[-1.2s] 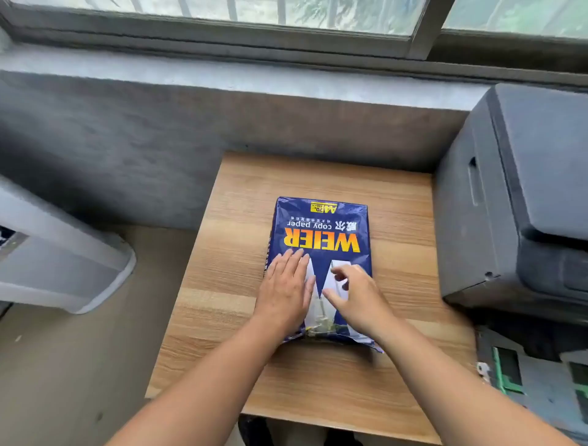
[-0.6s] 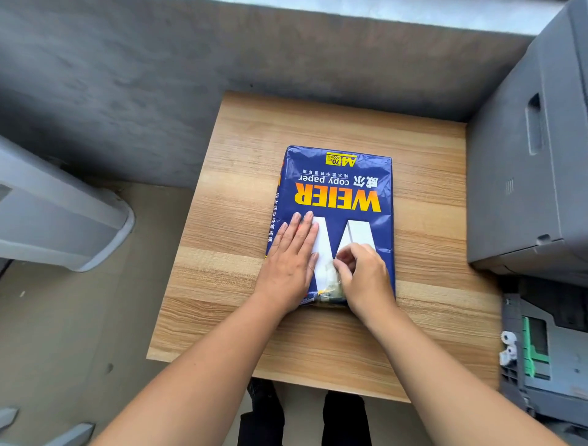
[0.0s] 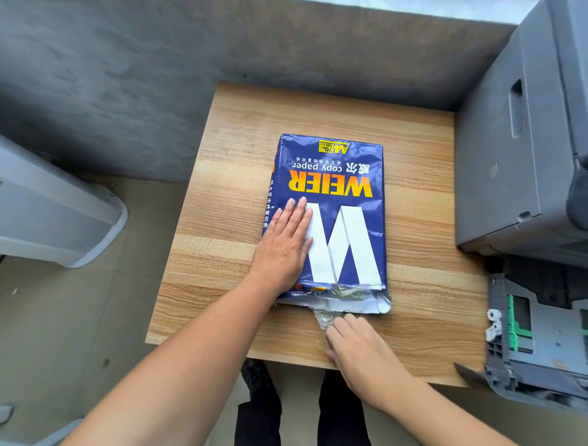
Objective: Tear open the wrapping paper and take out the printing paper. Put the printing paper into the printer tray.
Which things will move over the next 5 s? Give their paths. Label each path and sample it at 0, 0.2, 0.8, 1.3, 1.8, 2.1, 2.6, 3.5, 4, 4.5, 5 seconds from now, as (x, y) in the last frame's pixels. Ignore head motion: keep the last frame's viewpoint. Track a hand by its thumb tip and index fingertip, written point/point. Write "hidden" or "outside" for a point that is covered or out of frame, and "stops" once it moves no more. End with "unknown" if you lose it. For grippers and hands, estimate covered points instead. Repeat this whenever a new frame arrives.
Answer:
stack of white printing paper: hidden hidden hidden hidden hidden hidden hidden (352, 295) (333, 312) (335, 341) outside
left hand: (311, 237)/(306, 206) (322, 262)/(313, 223) (330, 312)/(312, 249) (331, 312)/(312, 249) (332, 311)/(308, 243) (332, 310)/(307, 244) (333, 311)/(305, 242) (329, 317)/(305, 245) (296, 337)/(275, 262) (291, 305)/(274, 301) outside
right hand: (328, 354)/(334, 350) (320, 347)/(330, 350) (369, 291)/(383, 291) (370, 285)/(383, 288) (370, 284)/(384, 287) (369, 283)/(385, 287) (369, 284)/(386, 288) (364, 293)/(369, 296) (365, 311)/(365, 298) (375, 316)/(370, 315) (411, 422)/(388, 386)

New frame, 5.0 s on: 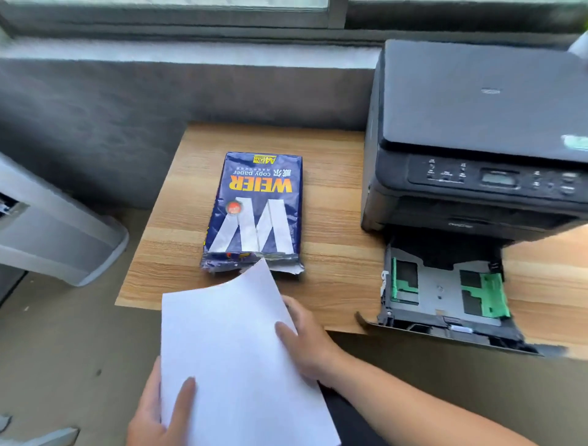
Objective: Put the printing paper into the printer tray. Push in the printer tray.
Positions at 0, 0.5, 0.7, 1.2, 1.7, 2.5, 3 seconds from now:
stack of white printing paper: (237, 368) (473, 345) (476, 320) (465, 291) (453, 269) (459, 272) (459, 272)
left hand: (195, 382)/(182, 347) (424, 319)/(406, 305) (428, 300)/(400, 283) (416, 294)/(410, 289) (408, 298)/(401, 292) (407, 289)/(398, 281) (424, 296)/(416, 294)
right hand: (280, 325)/(266, 301) (515, 325)/(519, 298) (513, 302)/(518, 280) (485, 276)/(489, 257) (482, 241)/(488, 246) (501, 298)/(502, 296) (528, 303)/(530, 301)

